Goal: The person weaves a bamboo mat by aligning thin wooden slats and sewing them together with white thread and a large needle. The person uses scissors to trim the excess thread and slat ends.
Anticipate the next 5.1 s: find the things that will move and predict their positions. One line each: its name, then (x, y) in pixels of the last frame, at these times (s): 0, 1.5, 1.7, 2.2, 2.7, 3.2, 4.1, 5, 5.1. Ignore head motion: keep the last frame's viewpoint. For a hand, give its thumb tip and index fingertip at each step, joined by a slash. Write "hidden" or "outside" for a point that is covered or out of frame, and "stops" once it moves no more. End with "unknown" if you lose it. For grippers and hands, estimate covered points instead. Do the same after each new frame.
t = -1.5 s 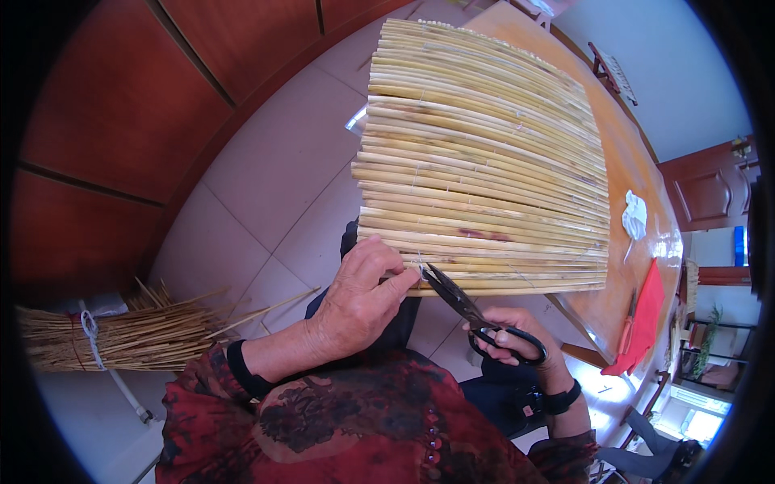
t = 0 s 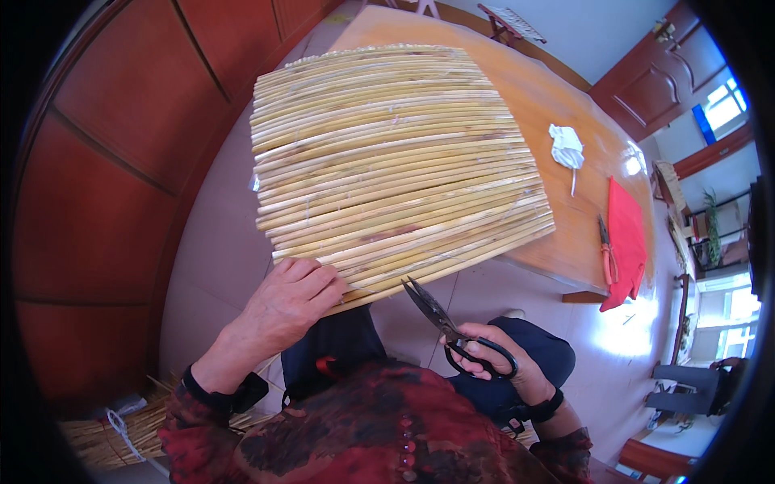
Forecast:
bamboo slat mat: (394, 169) (393, 170) (388, 171) (430, 158) (435, 150) (440, 150) (427, 149) stops
black scissors: (457, 335) (581, 255) (581, 255) (586, 246) (580, 292) (564, 309) (555, 303) (565, 313) (566, 310)
left hand: (327, 304)/(337, 289) (259, 224)/(264, 216) (241, 220)/(247, 216) (411, 235)/(415, 226) (501, 218)/(508, 213) (476, 226)/(477, 218) (472, 215)/(471, 210) (460, 246)/(466, 230) (460, 255)/(470, 231)
right hand: (465, 347)/(446, 342) (564, 268)/(581, 258) (562, 270)/(581, 257) (567, 269)/(585, 250) (550, 306)/(546, 292) (531, 331)/(524, 314) (528, 325)/(513, 311) (542, 332)/(528, 319) (539, 332)/(531, 316)

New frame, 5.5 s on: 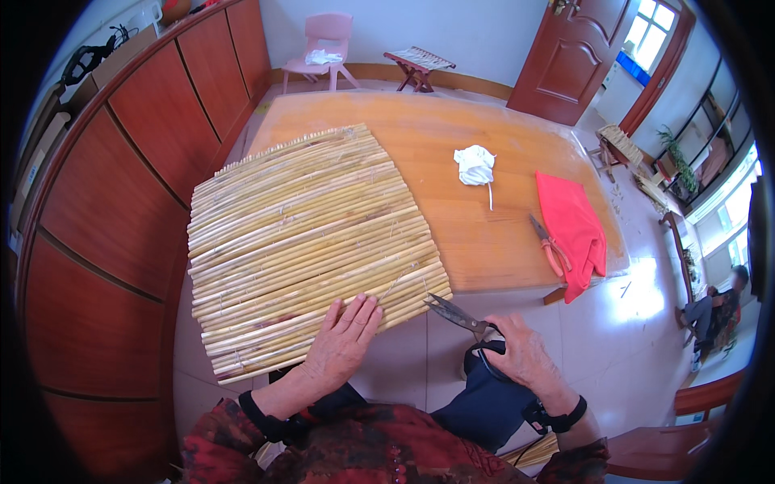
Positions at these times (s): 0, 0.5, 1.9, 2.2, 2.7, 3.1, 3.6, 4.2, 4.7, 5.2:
bamboo slat mat: (315, 248) (314, 249) (300, 263) (308, 262) (301, 271) (291, 251) (359, 233) (376, 229) stops
black scissors: (476, 328) (481, 326) (519, 279) (511, 264) (506, 274) stops
large sewing needle: hidden hidden hidden hidden hidden hidden hidden (225, 286) (213, 299) hidden
left hand: (362, 342)/(376, 311) (360, 340)/(378, 311) (242, 311)/(226, 288) (210, 302)/(225, 296) (224, 318)/(236, 306) (282, 336)/(284, 314) (290, 366)/(305, 358) (245, 295)/(250, 292) (219, 315)/(225, 311) (224, 329)/(230, 325)
right hand: (484, 353)/(491, 321) (489, 349)/(496, 317) (522, 292)/(530, 273) (518, 277)/(524, 256) (463, 312)/(464, 299) (386, 352)/(373, 345) (495, 295)/(483, 294) (512, 284)/(503, 276) (511, 291)/(504, 284) (511, 290)/(505, 283)

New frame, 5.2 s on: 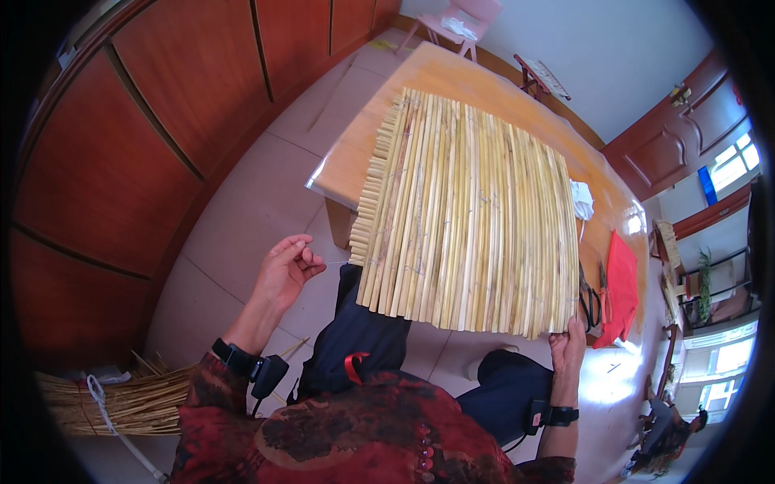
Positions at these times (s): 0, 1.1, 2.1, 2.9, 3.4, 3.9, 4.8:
bamboo slat mat: (472, 212) (472, 212) (467, 214) (458, 207) (458, 207) (456, 203) (464, 207)
white thread: (329, 263) (260, 255) hidden (370, 266) (362, 270) (358, 268) hidden
left hand: (302, 242)/(310, 240) (157, 198)/(158, 186) (347, 271)/(355, 263) (342, 278)/(342, 275) (346, 279)/(347, 276) (344, 278)/(343, 270) (372, 290)/(359, 264)
right hand: (575, 316)/(570, 308) (574, 320)/(571, 314) (578, 323)/(569, 321) (392, 280)/(388, 269) (382, 269)/(387, 261) (386, 273)/(384, 262) (384, 265)/(388, 257)

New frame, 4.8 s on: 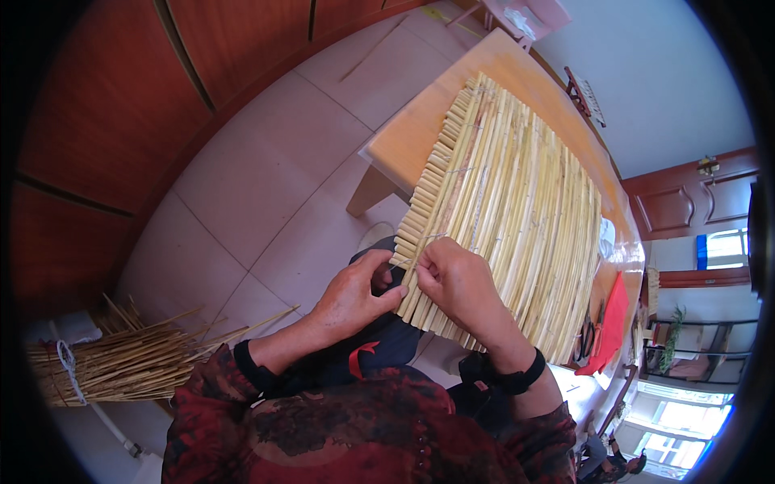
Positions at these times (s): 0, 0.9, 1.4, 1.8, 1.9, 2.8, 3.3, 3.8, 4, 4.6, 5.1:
bamboo slat mat: (506, 218) (506, 214) (505, 214) (509, 215) (506, 214) (516, 225) (524, 228) (525, 232) (521, 233) (529, 245) (582, 258)
white thread: hidden (427, 271) (424, 272) (422, 278) (419, 280) (408, 330) (411, 273) (377, 254) (323, 227) stops
large sewing needle: hidden hidden hidden hidden hidden hidden (420, 274) (335, 251) hidden hidden hidden
left hand: (402, 292)/(389, 257) (406, 294)/(396, 257) (407, 293)/(393, 258) (407, 292)/(395, 255) (407, 292)/(395, 255) (403, 292)/(414, 275) (407, 282)/(415, 276) (331, 234)/(327, 230) (247, 207)/(259, 178) (410, 280)/(442, 270) (536, 290)/(566, 278)
right hand: (423, 268)/(430, 262) (438, 290)/(445, 286) (438, 283)/(441, 283) (431, 292)/(428, 292) (433, 300)/(428, 300) (434, 357)/(423, 355) (431, 325)/(429, 301) (435, 318)/(440, 283) (426, 370)/(415, 356) (437, 354)/(421, 343) (540, 344)/(562, 312)

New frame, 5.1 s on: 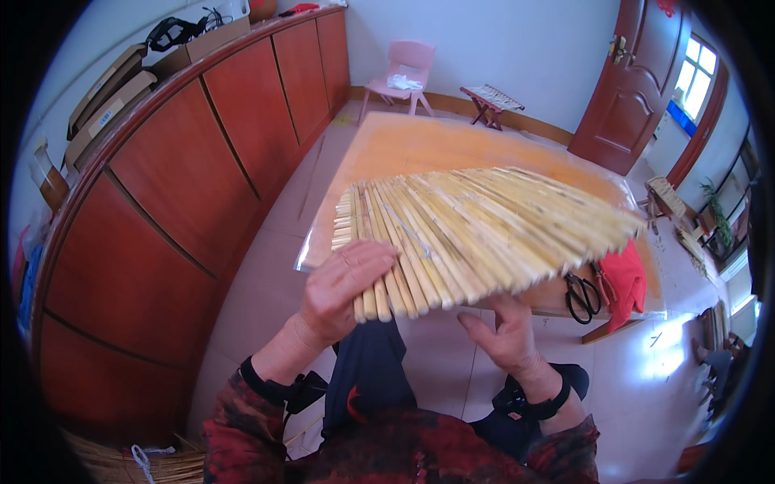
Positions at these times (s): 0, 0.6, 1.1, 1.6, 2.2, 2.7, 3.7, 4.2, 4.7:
bamboo slat mat: (466, 236) (447, 100) (463, 102) (510, 136) (511, 264) (480, 284) (462, 274) (461, 279) (460, 284)
white thread: (300, 319) (300, 319) (394, 200) (476, 238) (474, 289) (474, 289) (418, 314) (421, 324) (484, 324)
left hand: (383, 279)/(390, 258) (296, 207)/(294, 188) (324, 217)/(321, 194) (365, 226)/(359, 208) (424, 317)/(428, 304) (412, 361)/(415, 354) (411, 377)/(421, 367) stops
right hand: (463, 322)/(463, 286) (393, 248)/(398, 198) (413, 230)/(412, 220) (538, 277)/(537, 275) (507, 317)/(508, 296) (468, 439)/(458, 423) (448, 322)/(458, 326) (464, 322)/(458, 322) (566, 281)/(563, 259)

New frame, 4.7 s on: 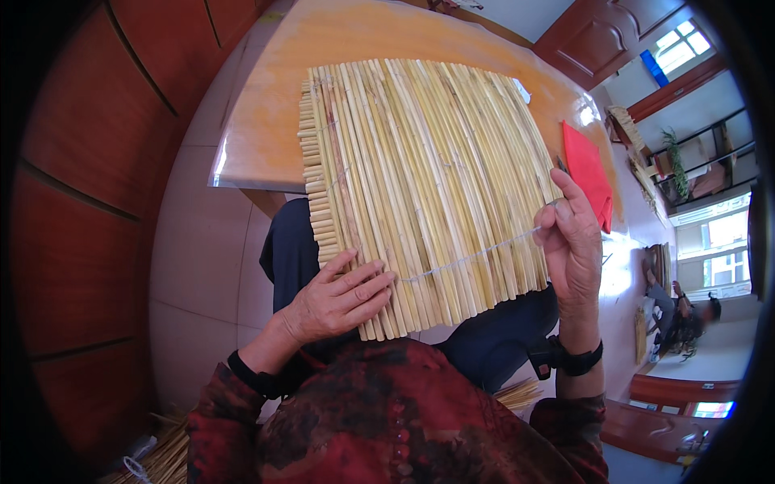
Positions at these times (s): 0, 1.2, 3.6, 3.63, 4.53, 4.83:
white thread: (478, 254) (406, 276) (450, 293) (450, 304) (471, 386) (494, 261)
left hand: (371, 305)/(382, 295) (370, 309)/(388, 287) (411, 287)/(408, 255) (414, 284)/(410, 250) (412, 278)/(410, 234) (325, 292)/(316, 263)
right hand: (565, 203)/(558, 175) (422, 274)/(425, 267) (532, 167)/(495, 164) (529, 174)/(490, 171) (525, 274)/(490, 274) (603, 211)/(585, 196)

